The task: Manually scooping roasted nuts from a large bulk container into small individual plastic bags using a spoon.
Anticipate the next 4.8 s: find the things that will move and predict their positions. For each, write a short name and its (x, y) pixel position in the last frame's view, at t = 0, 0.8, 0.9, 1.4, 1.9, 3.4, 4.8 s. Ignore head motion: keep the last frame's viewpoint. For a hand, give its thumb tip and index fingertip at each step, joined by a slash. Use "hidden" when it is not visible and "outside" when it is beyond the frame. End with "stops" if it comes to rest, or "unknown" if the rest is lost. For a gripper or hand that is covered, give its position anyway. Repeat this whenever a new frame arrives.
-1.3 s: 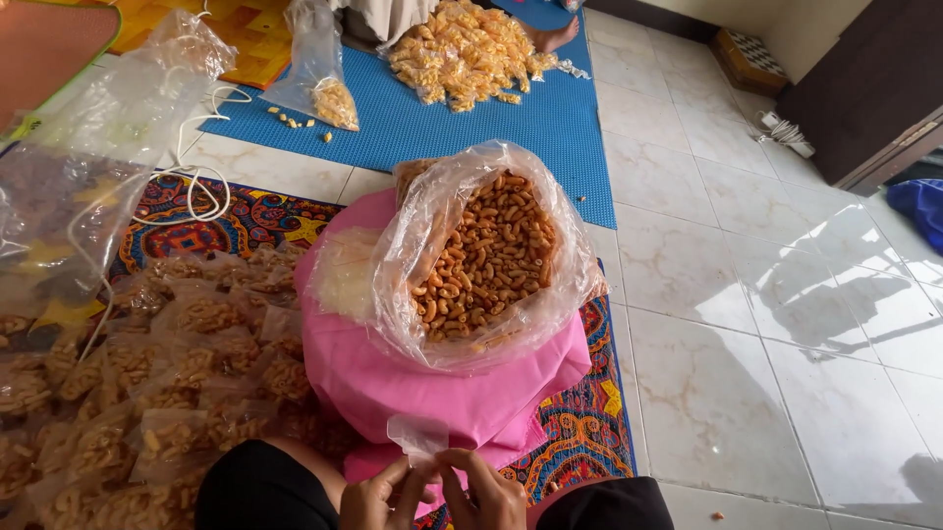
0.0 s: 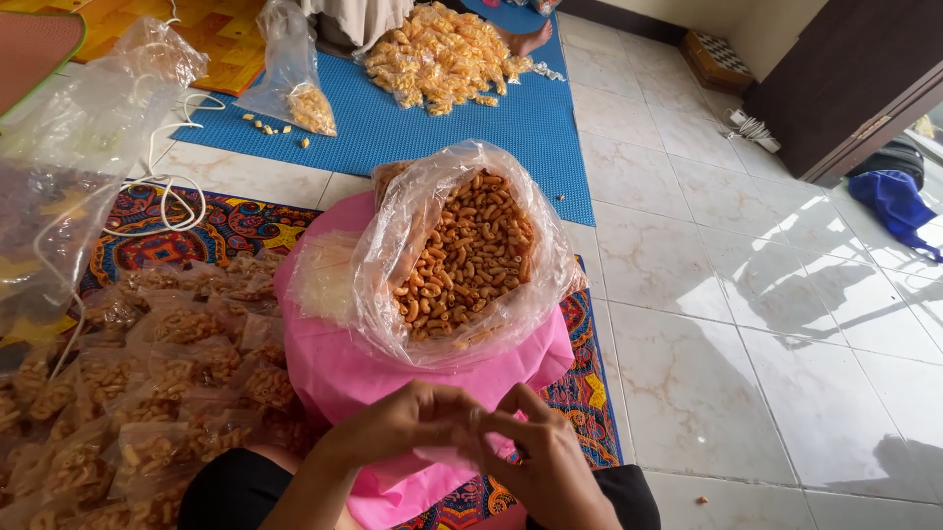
small clear plastic bag: (460, 446) (437, 415) (440, 426) (436, 427) (437, 431) (456, 291) (401, 294)
metal spoon: hidden (482, 222) (483, 237) (474, 222) (448, 281) (538, 251) (505, 263)
left hand: (464, 436)/(481, 429) (432, 412)/(455, 402) (431, 425)/(457, 413) (425, 425)/(453, 412) (425, 429)/(452, 416) (450, 251)/(464, 269) (388, 252)/(413, 243)
right hand: (475, 453)/(473, 440) (500, 251)/(491, 237) (493, 271)/(484, 254) (495, 260)/(483, 249) (458, 346)/(446, 318) (625, 262)/(597, 264) (564, 269)/(543, 270)

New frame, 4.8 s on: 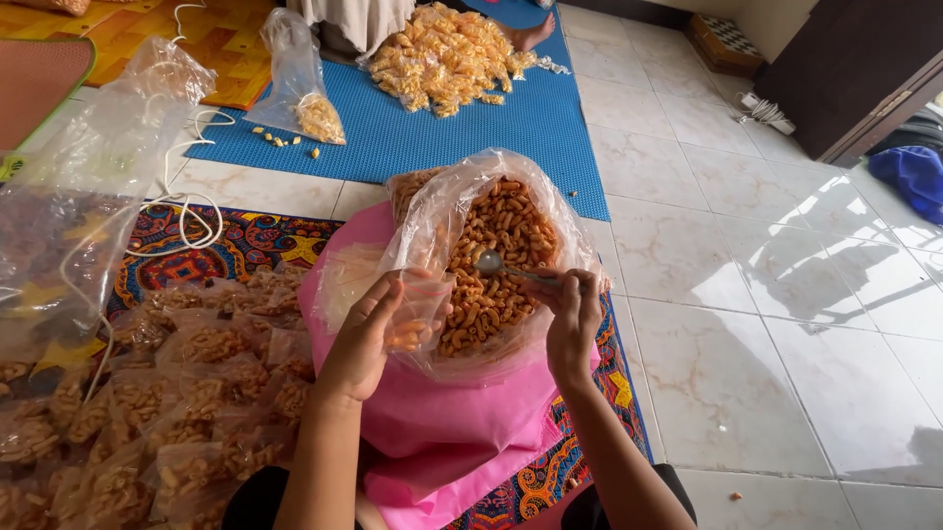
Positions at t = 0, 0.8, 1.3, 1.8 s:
small clear plastic bag: (417, 314) (439, 323) (402, 308) (418, 318)
metal spoon: (519, 274) (494, 285) (507, 323) (518, 308)
left hand: (402, 274)/(426, 260) (426, 297)/(444, 291) (385, 279)/(407, 266) (403, 296)/(430, 276)
right hand: (580, 277)/(558, 278) (574, 285)/(552, 282) (568, 307)/(541, 316) (586, 305)/(572, 304)

